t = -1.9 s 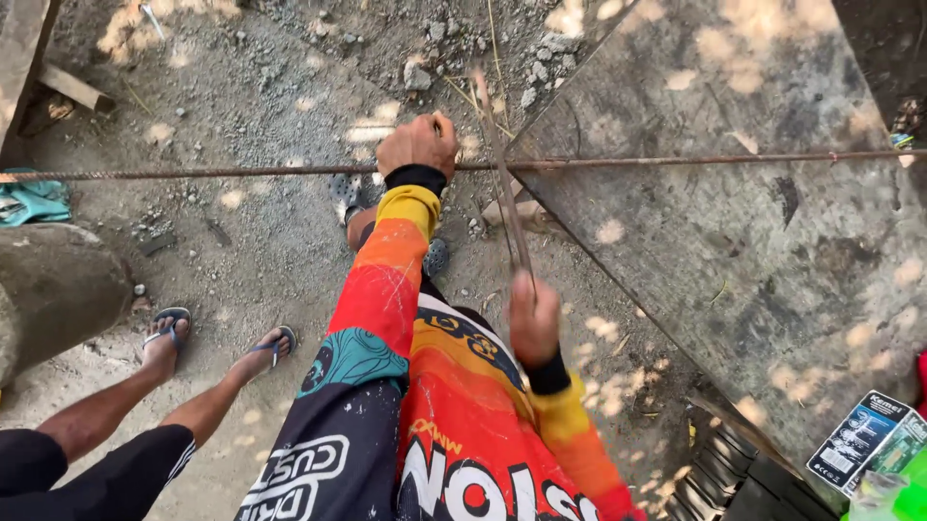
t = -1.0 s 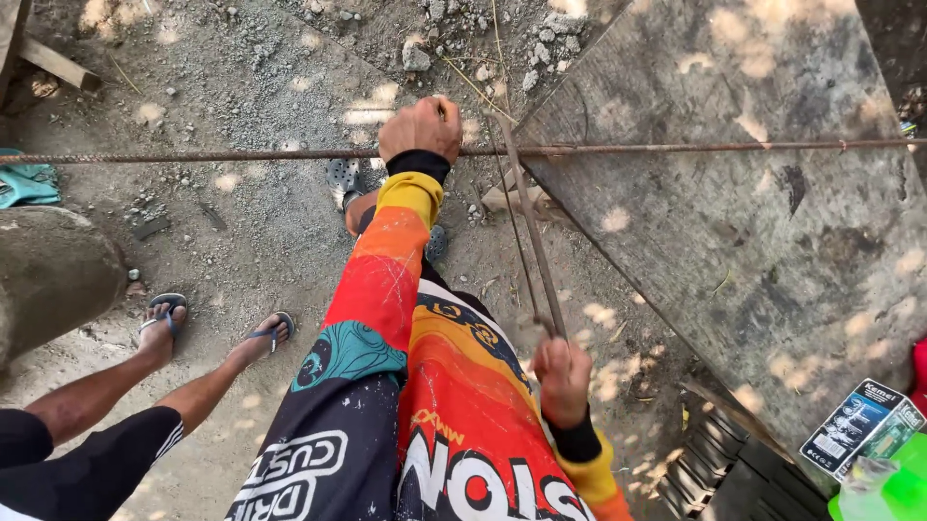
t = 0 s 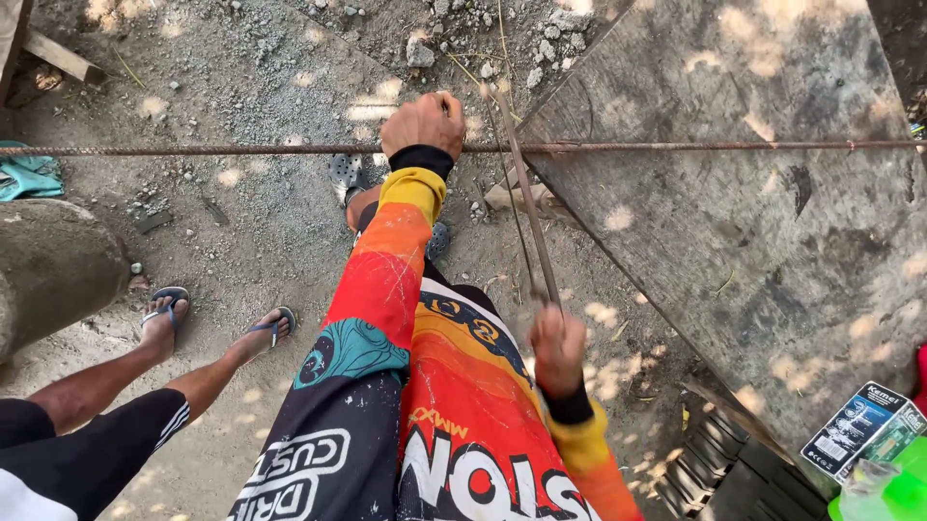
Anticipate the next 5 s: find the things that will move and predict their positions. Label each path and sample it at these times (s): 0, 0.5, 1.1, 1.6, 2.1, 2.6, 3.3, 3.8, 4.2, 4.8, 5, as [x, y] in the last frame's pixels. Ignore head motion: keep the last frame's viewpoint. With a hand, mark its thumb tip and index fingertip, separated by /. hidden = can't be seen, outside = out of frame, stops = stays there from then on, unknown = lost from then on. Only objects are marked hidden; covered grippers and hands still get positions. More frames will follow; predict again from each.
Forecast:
metal-frame hacksaw: [527, 207] [515, 181] [495, 84] [531, 238] [504, 127] [512, 168] [525, 239] [492, 83] [532, 245] [509, 104] [534, 229]
right hand: [547, 306]/[540, 340] [541, 275]/[526, 313] [510, 159]/[502, 205] [553, 336]/[537, 366] [518, 214]/[505, 252] [538, 265]/[522, 303] [543, 345]/[525, 368] [513, 166]/[499, 208] [554, 338]/[534, 373] [525, 187]/[512, 231] [556, 320]/[540, 353]

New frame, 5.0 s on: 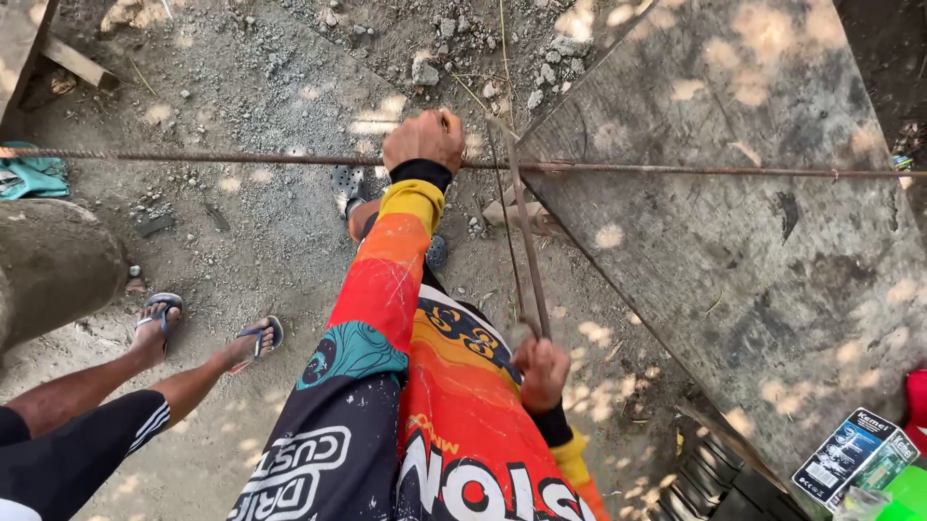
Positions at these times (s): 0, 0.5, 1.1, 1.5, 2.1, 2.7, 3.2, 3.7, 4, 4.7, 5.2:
metal-frame hacksaw: [527, 243] [498, 109] [527, 255] [495, 105] [521, 220] [511, 164] [507, 136] [511, 165] [529, 255] [525, 247] [501, 126]
right hand: [546, 333]/[530, 365] [516, 188]/[502, 227] [543, 339]/[529, 369] [511, 173]/[500, 212] [543, 315]/[527, 349] [527, 257]/[510, 289] [526, 228]/[504, 265] [527, 253]/[516, 289] [550, 350]/[535, 384] [545, 329]/[524, 361] [519, 211]/[505, 245]

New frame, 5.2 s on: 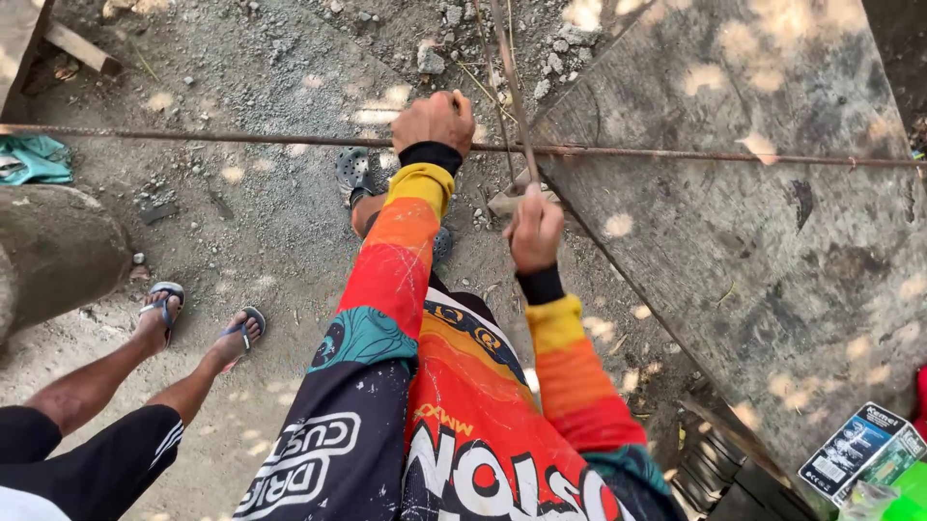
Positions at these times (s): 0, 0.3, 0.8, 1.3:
metal-frame hacksaw: [516, 109] [521, 126] [530, 196] [533, 184]
right hand: [533, 197]/[518, 232] [527, 214]/[510, 240] [545, 285]/[527, 315] [543, 272]/[526, 305]

